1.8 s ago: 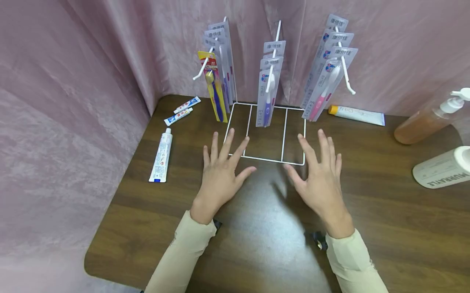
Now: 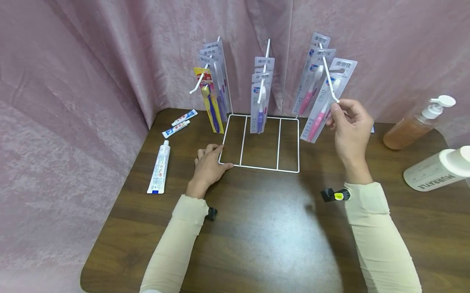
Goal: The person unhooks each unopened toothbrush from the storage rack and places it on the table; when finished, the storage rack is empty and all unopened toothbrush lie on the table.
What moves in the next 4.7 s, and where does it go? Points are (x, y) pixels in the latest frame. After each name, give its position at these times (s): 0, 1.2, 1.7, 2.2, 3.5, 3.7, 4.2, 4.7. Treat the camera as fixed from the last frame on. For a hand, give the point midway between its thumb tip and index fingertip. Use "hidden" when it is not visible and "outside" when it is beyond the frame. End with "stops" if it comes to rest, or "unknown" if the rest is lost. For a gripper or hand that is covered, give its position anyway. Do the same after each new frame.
pink toothbrush pack: (328, 101) (309, 157) stops
pink toothbrush pack: (312, 84) (312, 84) (312, 84) (312, 84) (314, 86) (317, 85) (330, 106) (329, 148)
right hand: (330, 104) (312, 153) (312, 151) (311, 151) (316, 86) (318, 85) (333, 100) (330, 134)

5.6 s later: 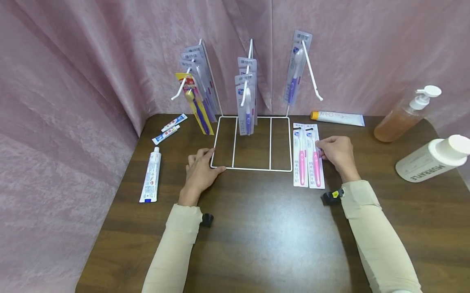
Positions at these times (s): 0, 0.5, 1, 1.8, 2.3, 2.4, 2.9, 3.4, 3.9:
purple toothbrush pack: (297, 68) (297, 68) (297, 68) (297, 68) (294, 70) (295, 70) (307, 69) (322, 116) (329, 153)
right hand: (315, 144) (314, 146) (315, 144) (297, 73) (294, 72) (294, 73) (309, 69) (326, 102) (330, 135)

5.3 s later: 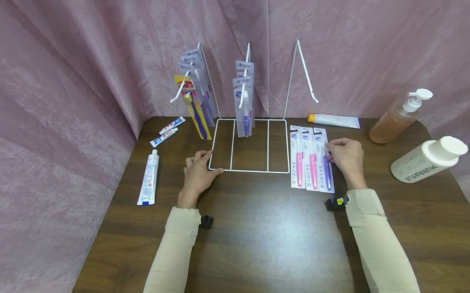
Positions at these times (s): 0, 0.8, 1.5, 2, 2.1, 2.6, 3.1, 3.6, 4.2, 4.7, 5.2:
purple toothbrush pack: (243, 107) (243, 107) (251, 107) (273, 130) (285, 137) (337, 153) (340, 160) (341, 162) (341, 164) (345, 170) (345, 170)
right hand: (323, 143) (252, 108) (255, 110) (279, 129) (289, 133) (339, 144) (340, 146) (339, 150) (338, 150) (331, 141) (260, 105)

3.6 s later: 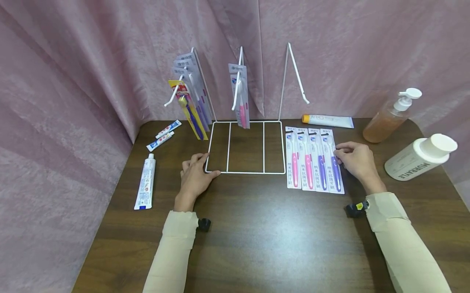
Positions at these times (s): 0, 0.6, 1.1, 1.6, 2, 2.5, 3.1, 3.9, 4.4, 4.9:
pink toothbrush pack: (239, 96) (239, 96) (239, 96) (239, 96) (239, 98) (251, 99) (304, 136) (346, 161) (345, 163) (344, 164)
right hand: (334, 150) (333, 150) (325, 141) (254, 107) (242, 103) (253, 104) (306, 131) (349, 150) stops

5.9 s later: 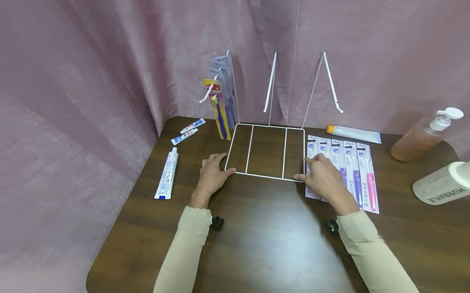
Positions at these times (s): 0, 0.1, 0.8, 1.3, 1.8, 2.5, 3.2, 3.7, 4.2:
yellow toothbrush pack: (219, 110) (219, 110) (219, 110) (219, 112) (224, 114) (230, 161) (217, 168) stops
left hand: (229, 160) (224, 154) (212, 116) (214, 118) (218, 120) (224, 160) (213, 164) (214, 163) (214, 157)

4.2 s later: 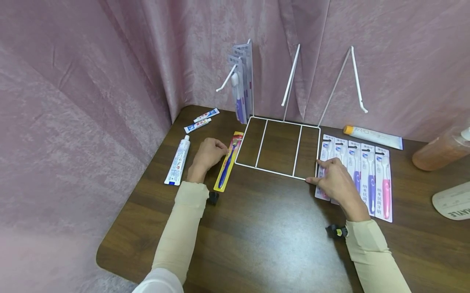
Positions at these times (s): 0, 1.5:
purple toothbrush pack: (238, 90) (247, 98)
left hand: (225, 149) (240, 105)

